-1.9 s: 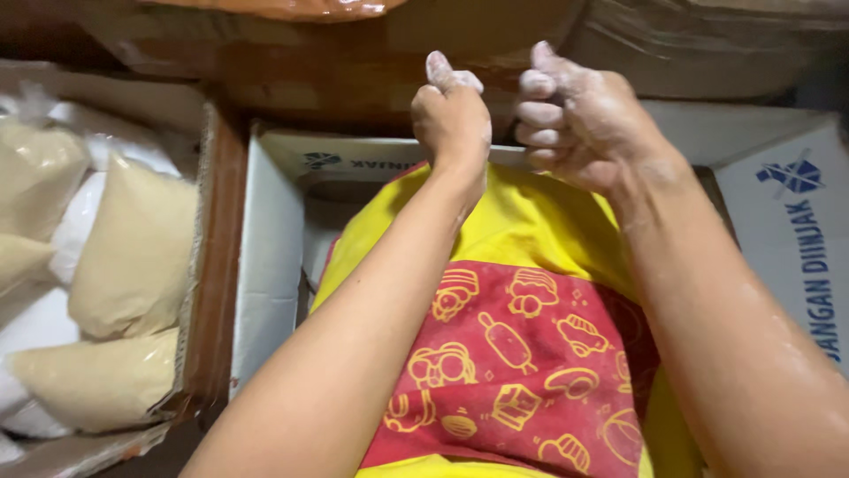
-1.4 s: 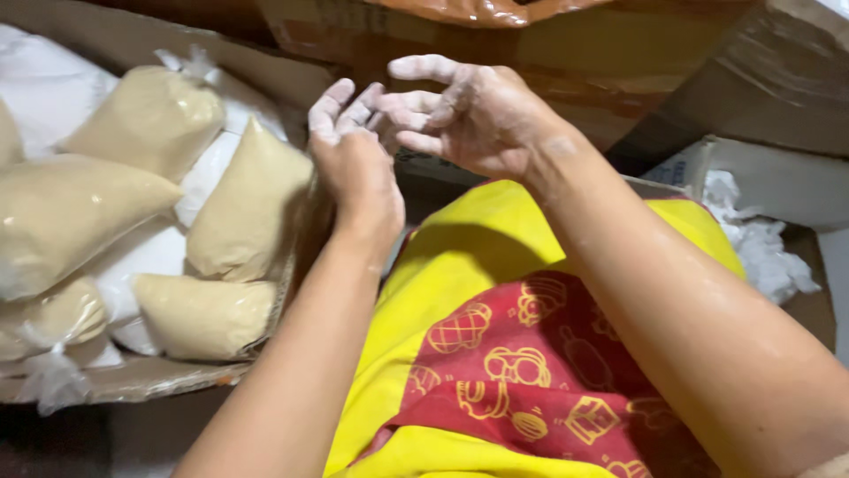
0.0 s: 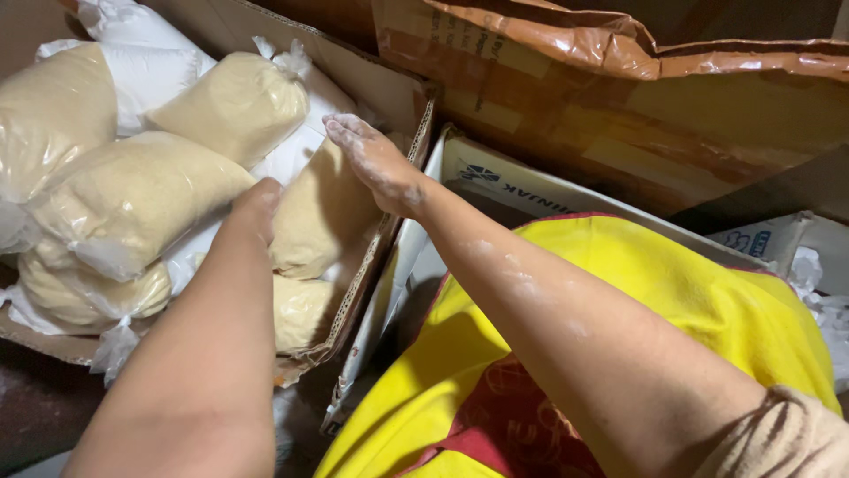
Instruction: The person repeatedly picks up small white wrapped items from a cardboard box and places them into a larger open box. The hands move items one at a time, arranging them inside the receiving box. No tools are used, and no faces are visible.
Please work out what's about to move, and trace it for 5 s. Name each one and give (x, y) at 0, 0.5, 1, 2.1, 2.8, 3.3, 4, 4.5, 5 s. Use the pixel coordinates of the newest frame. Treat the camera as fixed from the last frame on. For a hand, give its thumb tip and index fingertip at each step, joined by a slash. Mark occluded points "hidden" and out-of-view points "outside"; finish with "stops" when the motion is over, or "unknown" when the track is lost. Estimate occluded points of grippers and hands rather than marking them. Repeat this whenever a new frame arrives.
large white powder bag: (276, 166) (275, 161) (263, 148) (346, 113) (815, 317) outside outside outside (832, 59)
tan powder bag: (322, 212) (313, 214) (295, 210) hidden (333, 280) stops
left hand: (278, 185)/(283, 196) (283, 188)/(290, 197) (240, 158)/(241, 171) (348, 150)/(348, 190) outside outside outside outside (836, 104)/(828, 49)
right hand: (332, 129)/(324, 125) (320, 128)/(311, 119) (304, 110)/(303, 97) (441, 65)/(367, 77) outside outside outside outside (840, 114)/outside

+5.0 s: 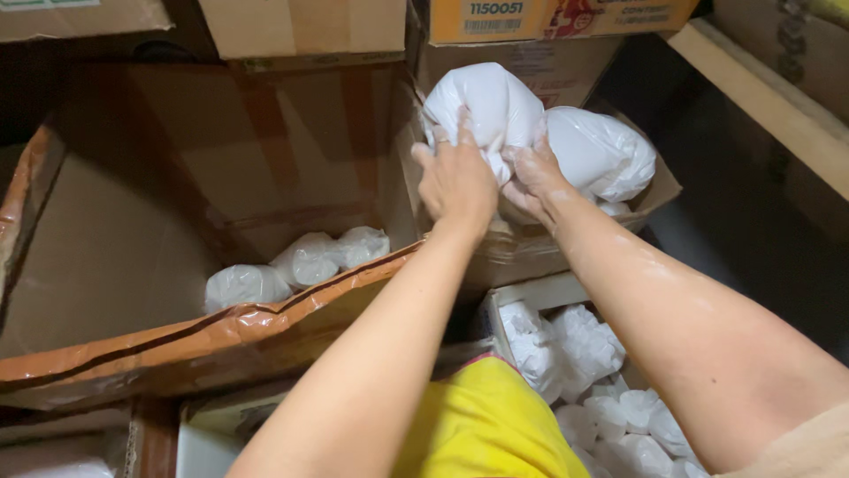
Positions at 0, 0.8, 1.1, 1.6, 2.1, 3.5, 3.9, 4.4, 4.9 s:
large white powder bag: (484, 113) (491, 105) (492, 90) (600, 103) stops
tan powder bag: (85, 441) (85, 441) (85, 441) (85, 441) (85, 441) (145, 347) (144, 338) (155, 340) (128, 350)
left hand: (482, 155)/(462, 112) (479, 191)/(464, 165) (482, 199)/(478, 162) (495, 211)/(498, 174) (410, 242)/(415, 222) (86, 247)/(23, 175) (82, 215)/(55, 167) (121, 255)/(120, 244) (57, 294)/(66, 303)
right hand: (503, 155)/(534, 115) (490, 188)/(522, 140) (485, 196)/(503, 156) (497, 177)/(508, 154) (426, 262)/(422, 235) (132, 320)/(112, 313) (133, 316)/(110, 313) (128, 315)/(134, 309) (120, 330)/(104, 255)

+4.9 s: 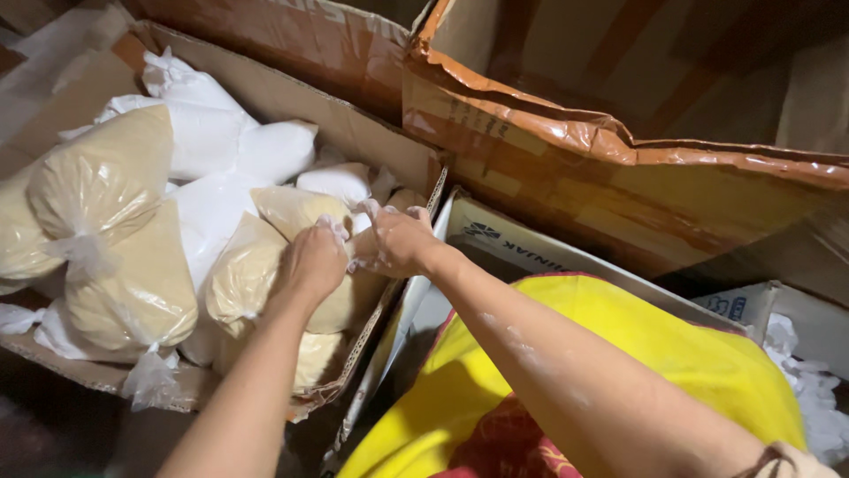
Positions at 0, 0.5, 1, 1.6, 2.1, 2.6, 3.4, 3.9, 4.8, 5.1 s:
small white powder bag: (334, 185) (350, 181) (327, 173) (342, 171) (339, 214) (596, 249) outside outside outside outside
knotted tan powder bag: (300, 215) (282, 224) (282, 224) (282, 224) (282, 224) (282, 224) hidden hidden hidden hidden
tan powder bag: (348, 285) (358, 284) (356, 284) (342, 292) (358, 318) hidden hidden hidden hidden hidden
left hand: (334, 227)/(331, 235) (356, 204)/(343, 176) (342, 194)/(333, 186) (337, 174)/(323, 178) (330, 174)/(323, 163) (559, 143)/(508, 132) outside outside outside/(801, 396) (848, 372)/(793, 370)
right hand: (361, 268)/(362, 204) (361, 248)/(362, 235) (366, 250)/(362, 241) (337, 254)/(361, 200) (349, 243)/(357, 179) (509, 244)/(536, 166) outside outside outside outside

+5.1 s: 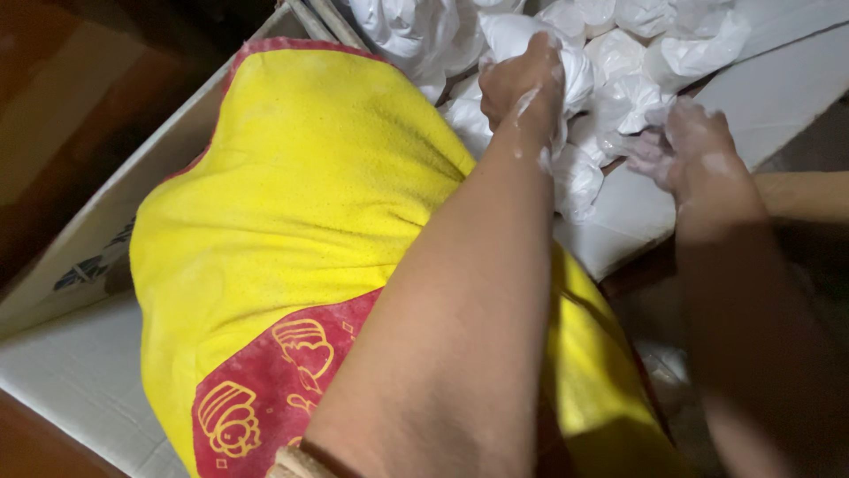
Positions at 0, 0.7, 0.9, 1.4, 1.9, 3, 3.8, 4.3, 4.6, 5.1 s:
small white powder bag: (544, 66) (568, 110) (562, 105) (541, 98) (521, 117) stops
small white powder packet: (630, 106) (616, 132) (613, 137) (603, 142) (571, 69) (620, 93) (611, 93) (614, 129) (601, 130) (601, 130)
left hand: (548, 43)/(510, 75) (579, 101)/(521, 83) (567, 95)/(515, 87) (543, 78)/(487, 86) (567, 80)/(542, 66) (573, 166)/(555, 129) (569, 159)/(555, 136) (569, 165)/(556, 140) (570, 162)/(557, 137) (564, 152)/(554, 136)
right hand: (669, 110)/(653, 114) (593, 130)/(610, 100) (607, 102)/(623, 89) (598, 129)/(615, 108) (601, 94)/(623, 67) (631, 112)/(639, 103) (632, 116)/(643, 100) (643, 144)/(653, 133) (632, 137)/(641, 125) (584, 116)/(587, 90)

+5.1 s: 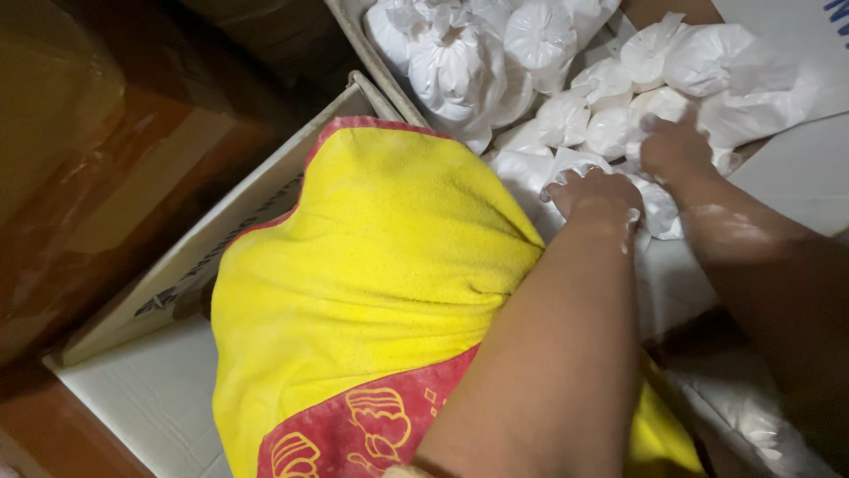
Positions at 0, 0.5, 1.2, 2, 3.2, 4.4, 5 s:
small white powder bag: (578, 173) (577, 169) (591, 166) (585, 151) hidden hidden hidden
left hand: (626, 208)/(613, 189) (618, 218)/(609, 192) (637, 225)/(620, 176) (623, 156)/(601, 131) (650, 80)/(647, 62) (648, 129)/(651, 108) (616, 136)/(619, 117)
right hand: (643, 155)/(643, 127) (675, 160)/(700, 147) (672, 164)/(693, 154) (653, 157)/(668, 146) (599, 169)/(598, 146) (688, 201)/(675, 194) (644, 143)/(651, 137)

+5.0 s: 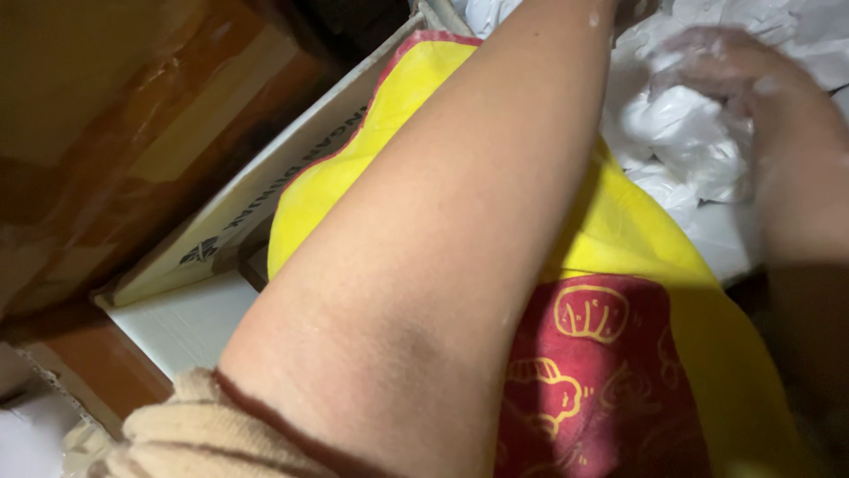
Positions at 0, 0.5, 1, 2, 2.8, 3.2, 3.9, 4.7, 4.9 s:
left hand: (643, 46)/(647, 26) (636, 54)/(639, 34) (616, 50)/(617, 32) unknown
right hand: (684, 68)/(692, 63) (629, 79)/(637, 68) (535, 128)/(540, 121) (558, 142)/(595, 115) (581, 135)/(584, 113) (586, 126)/(571, 128) (723, 92)/(707, 78) (686, 125)/(698, 90) (661, 99)/(665, 61)

